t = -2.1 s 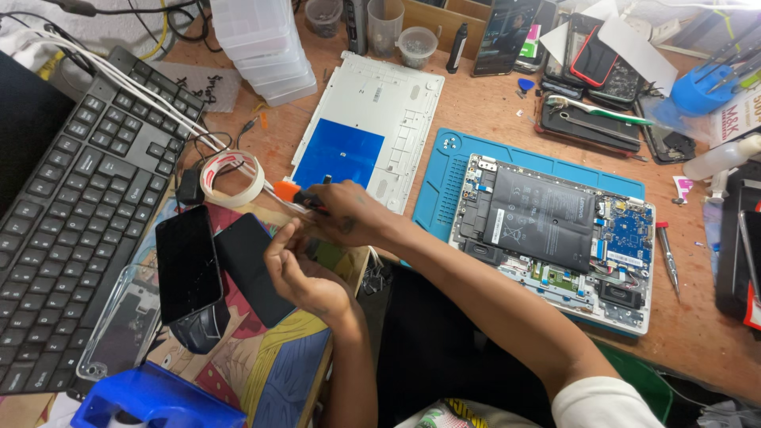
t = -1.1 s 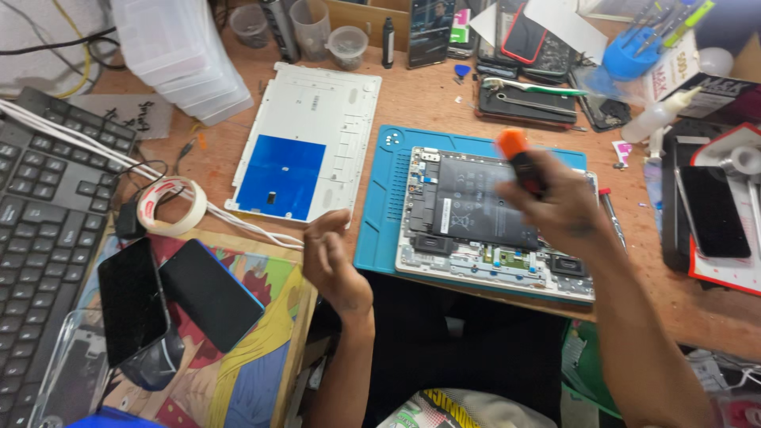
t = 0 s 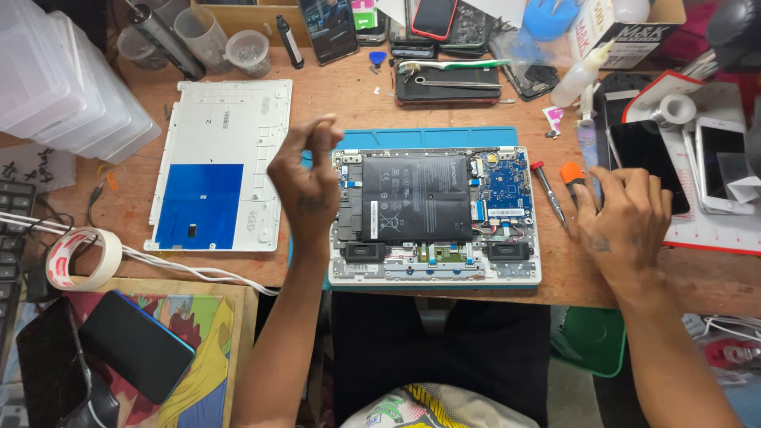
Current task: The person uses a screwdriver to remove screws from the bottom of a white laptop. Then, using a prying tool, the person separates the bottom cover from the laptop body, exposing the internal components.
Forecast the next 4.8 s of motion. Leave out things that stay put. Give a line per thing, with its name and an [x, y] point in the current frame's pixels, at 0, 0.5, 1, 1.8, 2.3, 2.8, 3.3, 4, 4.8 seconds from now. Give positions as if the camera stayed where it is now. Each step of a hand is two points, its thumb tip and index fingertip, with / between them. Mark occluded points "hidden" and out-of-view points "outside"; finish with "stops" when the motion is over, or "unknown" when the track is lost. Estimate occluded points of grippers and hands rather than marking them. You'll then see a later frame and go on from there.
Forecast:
silver precision screwdriver with red cap: [551, 196] [552, 161] [504, 105] [474, 124] [475, 124] [469, 127] [472, 131] [475, 116] [467, 130]
left hand: [326, 127]/[333, 121] [302, 164]/[309, 160] [300, 164]/[308, 164] [295, 167]/[305, 170] [295, 167]/[305, 171] [323, 179]/[320, 174] [320, 181]/[320, 177] [449, 179]/[439, 175] [445, 185]/[437, 183]
right hand: [574, 191]/[590, 182] [555, 175]/[556, 160] [491, 116]/[513, 79] [464, 136]/[486, 86] [462, 133]/[485, 86] [450, 138]/[472, 93] [457, 132]/[471, 95] [465, 123]/[479, 85] [461, 127]/[472, 94]

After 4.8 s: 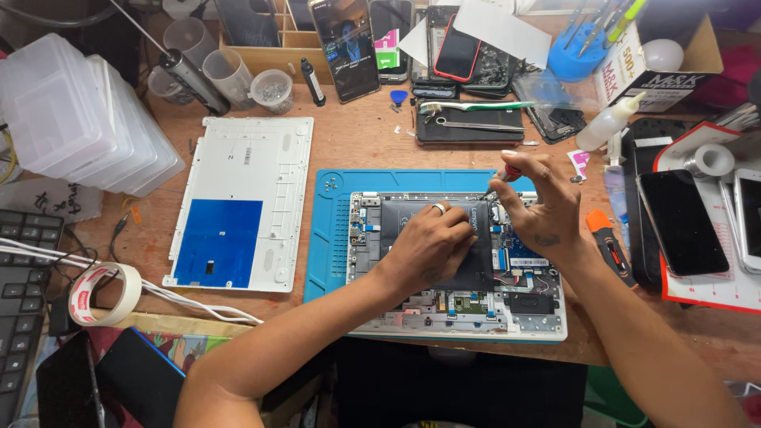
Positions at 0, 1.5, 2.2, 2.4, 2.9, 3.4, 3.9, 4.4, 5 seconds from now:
silver precision screwdriver with red cap: [498, 183] [504, 183] [510, 197] [506, 200] [528, 186] [526, 185] [525, 188] [424, 202] [394, 194]
left hand: [474, 242]/[466, 239] [474, 239]/[467, 237] [467, 227]/[460, 214] [468, 228]/[461, 225] [347, 177]/[351, 174] [342, 183]/[351, 178] [347, 175]/[352, 175] [383, 191]/[384, 188] [348, 155]/[351, 150]
right hand: [493, 185]/[506, 155] [497, 193]/[517, 156] [512, 200]/[543, 162] [507, 204]/[539, 165] [527, 190]/[564, 158] [525, 189]/[561, 159] [520, 193]/[554, 164] [426, 208]/[431, 176] [398, 195]/[396, 161]

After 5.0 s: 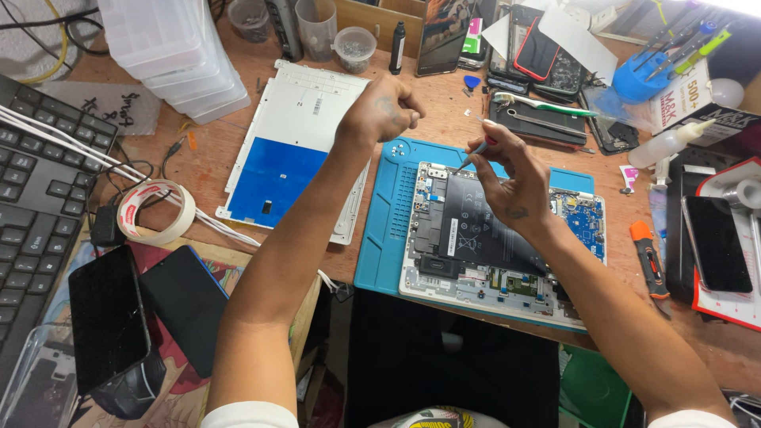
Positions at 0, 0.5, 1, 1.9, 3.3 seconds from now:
left hand: [419, 118]/[421, 114] [427, 150]/[430, 144] [433, 166]/[439, 161] [435, 165]/[439, 161] [432, 161]/[446, 157]
right hand: [473, 160]/[486, 123] [470, 152]/[488, 116] [461, 161]/[472, 123] [467, 163]/[482, 124] [486, 152]/[501, 120]

